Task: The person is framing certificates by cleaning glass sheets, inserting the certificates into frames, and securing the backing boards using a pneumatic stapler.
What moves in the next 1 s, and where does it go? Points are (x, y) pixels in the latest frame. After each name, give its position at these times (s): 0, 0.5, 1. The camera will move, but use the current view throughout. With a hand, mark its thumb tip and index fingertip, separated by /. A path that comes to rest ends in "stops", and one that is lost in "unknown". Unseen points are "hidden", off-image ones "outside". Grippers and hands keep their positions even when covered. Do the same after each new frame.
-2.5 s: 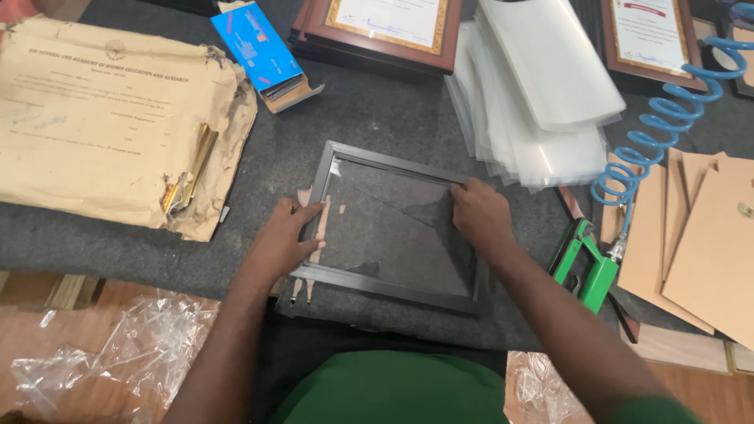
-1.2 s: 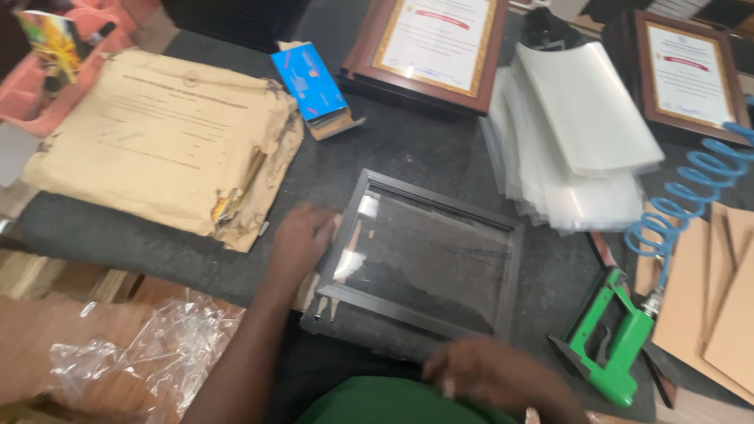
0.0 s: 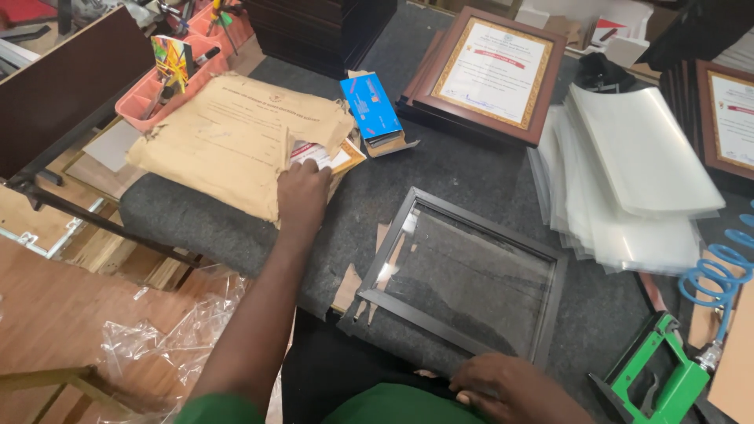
gold-bordered graduation certificate: (324, 157) (327, 171) (393, 339)
left hand: (330, 178)/(326, 177) (358, 153)/(358, 159) (239, 319)/(238, 304)
right hand: (464, 398)/(454, 389) (466, 405)/(477, 396) (529, 315)/(490, 296)

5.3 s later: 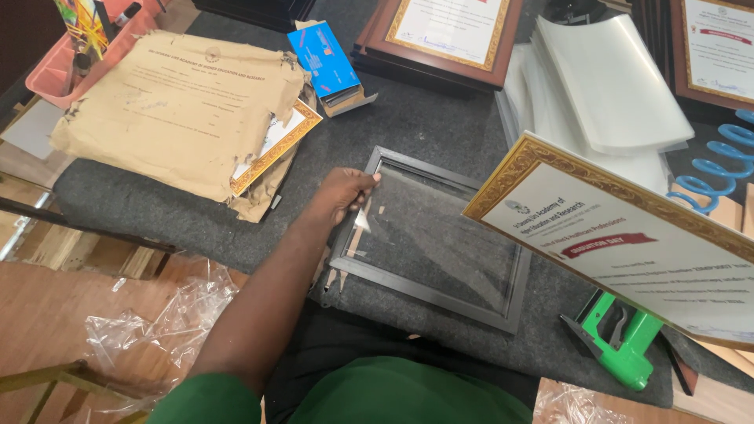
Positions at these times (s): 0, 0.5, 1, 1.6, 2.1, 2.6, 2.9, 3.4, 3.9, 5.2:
gold-bordered graduation certificate: hidden hidden (573, 237) (438, 228) stops
left hand: (379, 179)/(372, 188) (363, 169)/(358, 174) (342, 172)/(338, 162) (426, 240)/(425, 206) (425, 244)/(424, 211) (424, 245)/(423, 210) (423, 247)/(422, 212) (421, 235)/(415, 205) (420, 209)/(413, 174) (410, 208)/(409, 179)

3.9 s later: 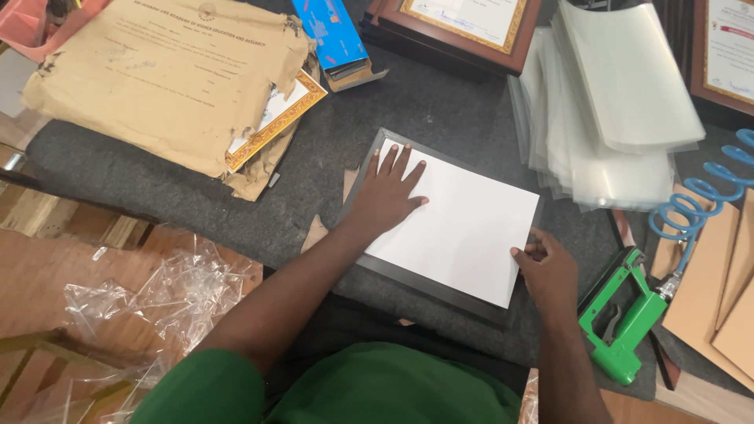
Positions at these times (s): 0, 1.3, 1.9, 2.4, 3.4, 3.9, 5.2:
right hand: (512, 252)/(528, 230) (515, 256)/(529, 235) (510, 248)/(526, 231) (505, 204)/(515, 182) (497, 201)/(509, 196) (487, 203)/(504, 188) (514, 264)/(522, 241)

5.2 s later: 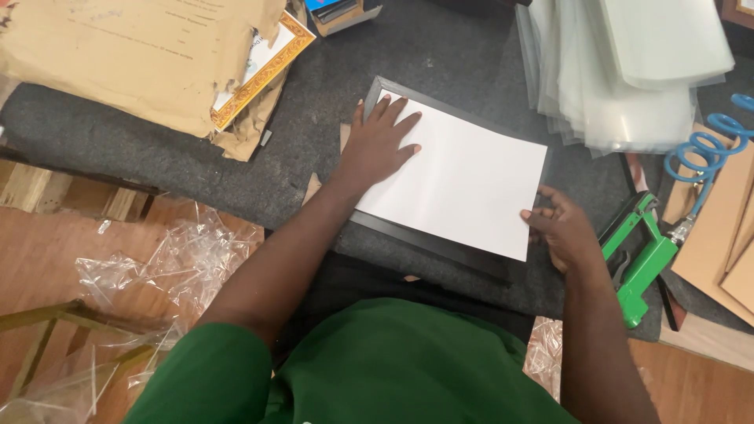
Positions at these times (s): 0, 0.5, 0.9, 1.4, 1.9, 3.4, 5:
picture frame with glass, brown front and black back: (438, 177) (438, 177) (438, 177) (438, 177) (438, 177) (437, 167) (446, 160)
gold-bordered graduation certificate: (448, 177) (447, 176) (454, 171) (452, 171) (452, 168) (457, 157) (453, 139)
left hand: (418, 149)/(417, 114) (414, 151)/(416, 118) (385, 196)/(400, 145) (362, 201)/(387, 158) (359, 197)/(382, 159) (475, 185)/(478, 145) (465, 227)/(486, 181)
right hand: (523, 214)/(531, 190) (519, 215)/(527, 197) (524, 212)/(534, 196) (522, 214)/(534, 193) (515, 219)/(536, 194) (504, 213)/(519, 193) unknown

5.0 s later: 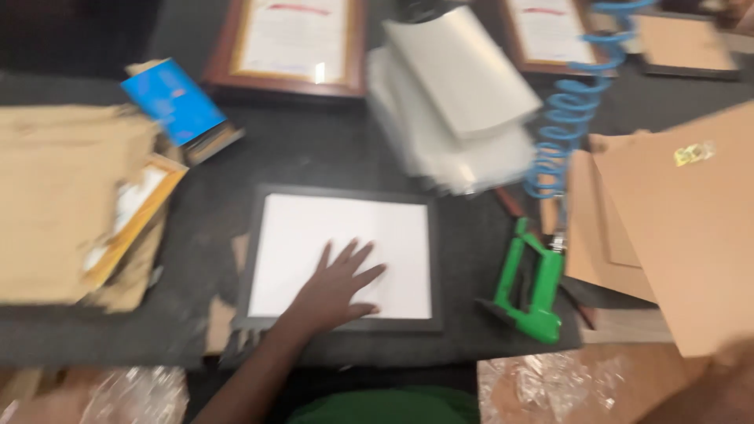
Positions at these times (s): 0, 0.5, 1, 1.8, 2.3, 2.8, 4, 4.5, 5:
picture frame with glass, brown front and black back: (342, 259) (342, 259) (342, 259) (336, 251) (383, 298) (412, 319) (369, 264) (372, 258) (375, 266)
gold-bordered graduation certificate: (342, 257) (342, 257) (342, 257) (368, 280) (385, 296) (412, 319) hidden hidden hidden
tan backing board with metal hanger: hidden (429, 266) (352, 252) (331, 254) hidden hidden (365, 264) (364, 262) (366, 270)
green pneumatic stapler with blue coiled hose: (528, 283) (528, 283) (528, 283) (528, 283) hidden hidden (532, 286) (375, 244) (302, 212)
left hand: (377, 312)/(384, 264) (310, 250)/(315, 235) (255, 253)/(244, 228) (266, 278)/(236, 256) (202, 319)/(179, 302) (126, 338)/(85, 325) (294, 299)/(265, 264) (299, 279)/(275, 247) (297, 282)/(275, 252)

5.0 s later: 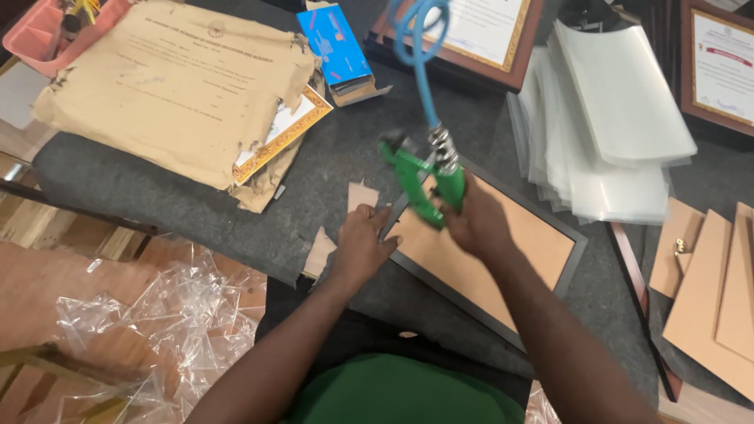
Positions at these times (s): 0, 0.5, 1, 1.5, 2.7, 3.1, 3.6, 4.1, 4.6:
picture frame with glass, brown front and black back: (477, 253) (477, 249) (477, 250) (444, 240) (462, 245) (464, 243) (467, 243) (464, 248) (455, 247)
tan backing board with metal hanger: (477, 253) (477, 249) (477, 250) (444, 239) (462, 245) (464, 243) (467, 243) (464, 247) (456, 245)
green pneumatic stapler with blue coiled hose: (424, 179) (474, 133) (489, 163) (573, 261) (490, 127) (523, 125) (558, 225) (659, 287) (573, 246)
left hand: (399, 241)/(388, 207) (399, 243)/(399, 220) (405, 227)/(391, 218) (367, 217)/(365, 183) (384, 247)/(385, 220) (383, 249)/(393, 229) (421, 212)/(427, 190) (437, 187)/(438, 180) (401, 242)/(409, 213)
right hand: (433, 203)/(451, 179) (468, 161)/(482, 141) (485, 182)/(507, 165) (571, 277)/(587, 263) (491, 143)/(516, 122) (516, 148)/(535, 132) (562, 233)/(573, 219) (663, 292)/(679, 287) (576, 260)/(596, 246)

